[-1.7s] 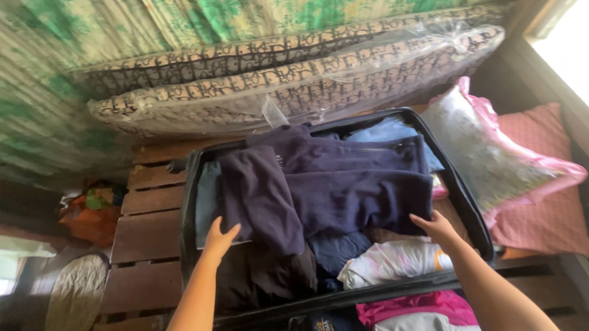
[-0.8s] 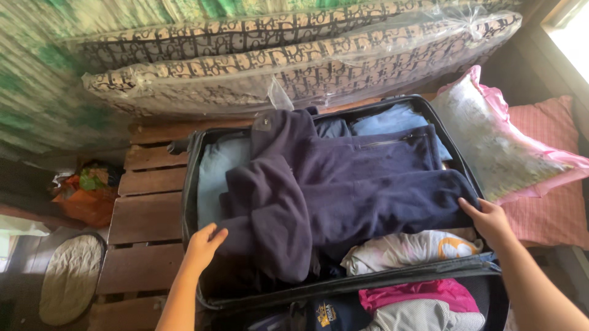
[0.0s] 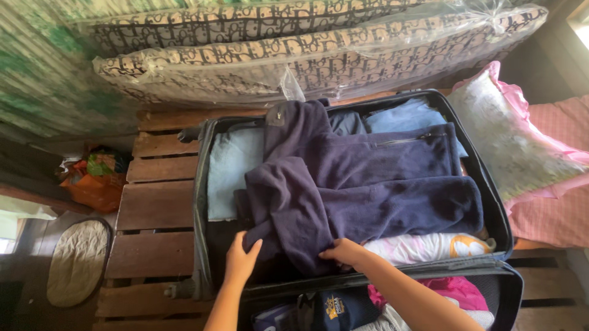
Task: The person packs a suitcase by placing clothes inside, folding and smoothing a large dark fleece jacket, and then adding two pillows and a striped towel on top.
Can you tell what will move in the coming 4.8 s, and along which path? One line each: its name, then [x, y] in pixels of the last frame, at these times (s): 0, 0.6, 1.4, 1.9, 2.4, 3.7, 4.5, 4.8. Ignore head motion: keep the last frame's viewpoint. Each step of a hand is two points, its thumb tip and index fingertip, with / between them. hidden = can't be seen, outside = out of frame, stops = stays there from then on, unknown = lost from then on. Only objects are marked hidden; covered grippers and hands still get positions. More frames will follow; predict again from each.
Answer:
navy fleece jacket: [336, 190] [341, 185] [340, 186] [340, 186] [344, 189] stops
left hand: [262, 240]/[251, 231] [315, 228]/[310, 225] [325, 235]/[321, 232] [275, 223]/[253, 210] [254, 221]/[251, 212] [256, 230]/[249, 227] [258, 241]/[251, 234] [247, 244]/[244, 237]
right hand: [322, 254]/[330, 255] [340, 217]/[330, 219] [330, 231]/[329, 228] [430, 181]/[423, 174] [480, 166]/[492, 173] [457, 197]/[458, 198] [464, 200]/[484, 193] [480, 197]/[485, 195]

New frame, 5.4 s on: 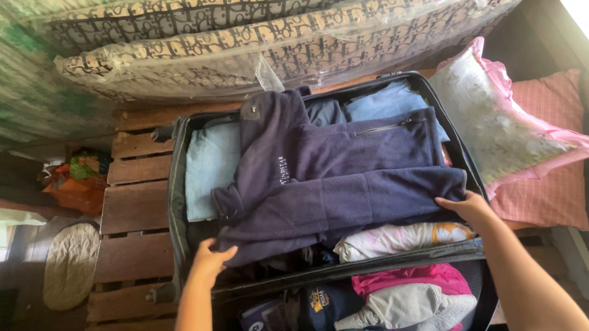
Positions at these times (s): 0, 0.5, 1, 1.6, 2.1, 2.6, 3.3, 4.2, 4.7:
navy fleece jacket: [329, 180] [330, 185] [329, 186] [329, 183] [329, 185] [329, 185] [328, 208] [327, 206] [332, 210]
left hand: [236, 248]/[216, 240] [245, 255]/[223, 227] [274, 231]/[260, 222] [279, 219]/[268, 214] [241, 145]/[235, 145] [248, 142]/[242, 140] [260, 224]/[250, 221] [250, 157]/[262, 166] [292, 192]/[292, 178]
right hand: [440, 200]/[450, 198] [452, 207]/[464, 203] [464, 201]/[475, 196] [443, 203]/[475, 196] [418, 133]/[426, 119] [435, 136]/[435, 128] [379, 153]/[377, 150] [313, 239]/[282, 219] [319, 166]/[309, 150]

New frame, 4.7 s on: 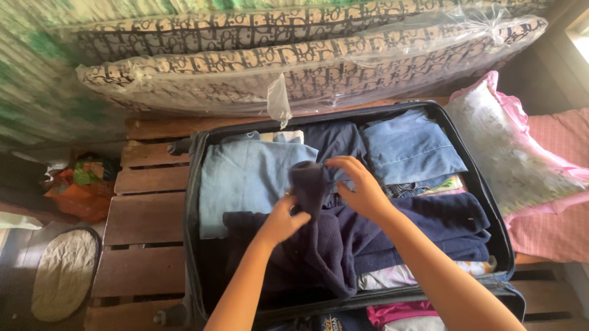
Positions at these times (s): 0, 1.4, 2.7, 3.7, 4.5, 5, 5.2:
navy fleece jacket: [352, 234] [355, 240] [351, 234] [353, 235] [331, 232] [321, 241] [321, 235]
left hand: [309, 213]/[309, 199] [331, 207]/[316, 206] [296, 215]/[280, 215] [326, 240]/[312, 212] [302, 210]/[334, 218] [287, 227]/[264, 225] [289, 224]/[279, 232]
right hand: [339, 189]/[330, 173] [342, 212]/[344, 174] [472, 216]/[479, 215] [455, 221]/[453, 229] [341, 254]/[349, 226] [360, 221]/[362, 213] [367, 222]/[378, 202]

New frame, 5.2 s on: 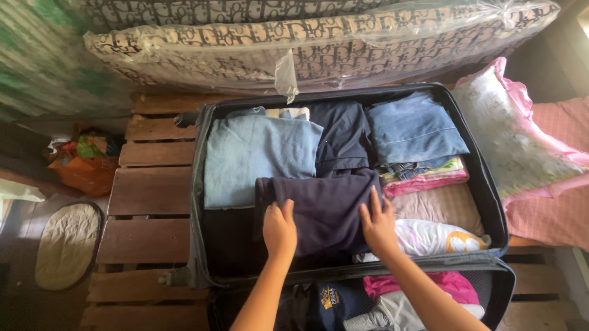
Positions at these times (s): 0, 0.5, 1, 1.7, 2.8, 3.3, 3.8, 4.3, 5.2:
navy fleece jacket: [320, 214] [312, 212] [317, 212] [310, 212] [277, 215] [266, 220] [267, 221] [268, 220] [265, 226]
left hand: [290, 201]/[279, 209] [264, 195]/[254, 193] [312, 217]/[295, 192] [268, 216]/[260, 206] [237, 252]/[227, 242] [219, 247]/[211, 222] [265, 232]/[245, 209] [272, 256]/[238, 212] [253, 198]/[242, 201]
right hand: [365, 204]/[377, 185] [354, 206]/[365, 182] [340, 206]/[353, 183] [337, 216]/[341, 179] [319, 229]/[335, 214] [310, 248]/[321, 224] [296, 258]/[286, 204] [306, 266]/[287, 213] [294, 262]/[288, 216]

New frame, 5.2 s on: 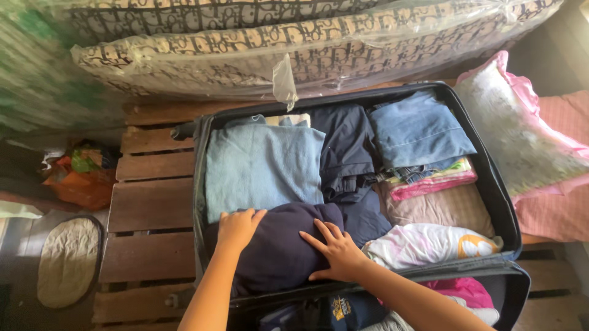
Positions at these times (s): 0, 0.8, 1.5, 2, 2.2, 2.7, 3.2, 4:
white pillow with pink ruffle: [517, 133] [517, 133] [517, 133] [517, 133] [517, 133] [517, 133] [517, 133] [537, 138]
left hand: [263, 213]/[251, 216] [299, 257]/[279, 217] [297, 253]/[276, 217] [296, 248]/[275, 214] [295, 247]/[274, 213] [292, 246]/[272, 213] [286, 249]/[264, 216] [283, 252]/[259, 223]
right hand: [311, 280]/[301, 232] [334, 245]/[335, 216] [379, 207]/[387, 198] [357, 219]/[362, 199] [365, 218]/[374, 202] [385, 234]/[388, 227] [529, 200]/[536, 201] [555, 159]/[551, 166]

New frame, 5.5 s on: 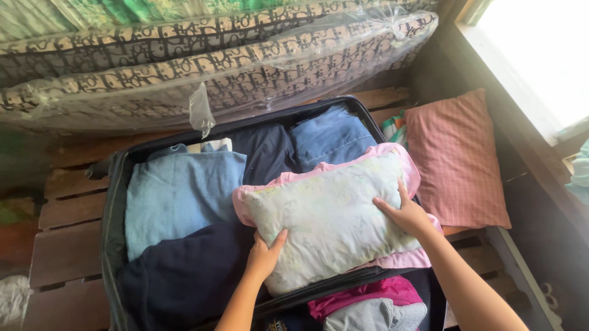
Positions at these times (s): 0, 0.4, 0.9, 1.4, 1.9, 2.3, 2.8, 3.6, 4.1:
white pillow with pink ruffle: [331, 221] [332, 220] [333, 218] [334, 216] [336, 217] [334, 219] [347, 271] [329, 281] outside
salmon plaid pillow: [456, 161] [456, 161] [456, 161] [454, 150] [464, 134] [489, 90] [339, 211] [311, 220] outside
left hand: [284, 233]/[262, 228] [284, 233]/[262, 230] [277, 232]/[266, 228] [273, 233]/[261, 229] [273, 232]/[260, 228] [272, 237]/[257, 232] [279, 234]/[270, 227] [239, 235]/[234, 213] outside
right hand: [377, 204]/[405, 181] [375, 204]/[399, 187] [445, 196]/[443, 199] [452, 185]/[436, 197] [461, 167]/[475, 155] [474, 147]/[481, 120] [423, 196]/[419, 194] [395, 176]/[391, 169] [272, 208]/[270, 178]

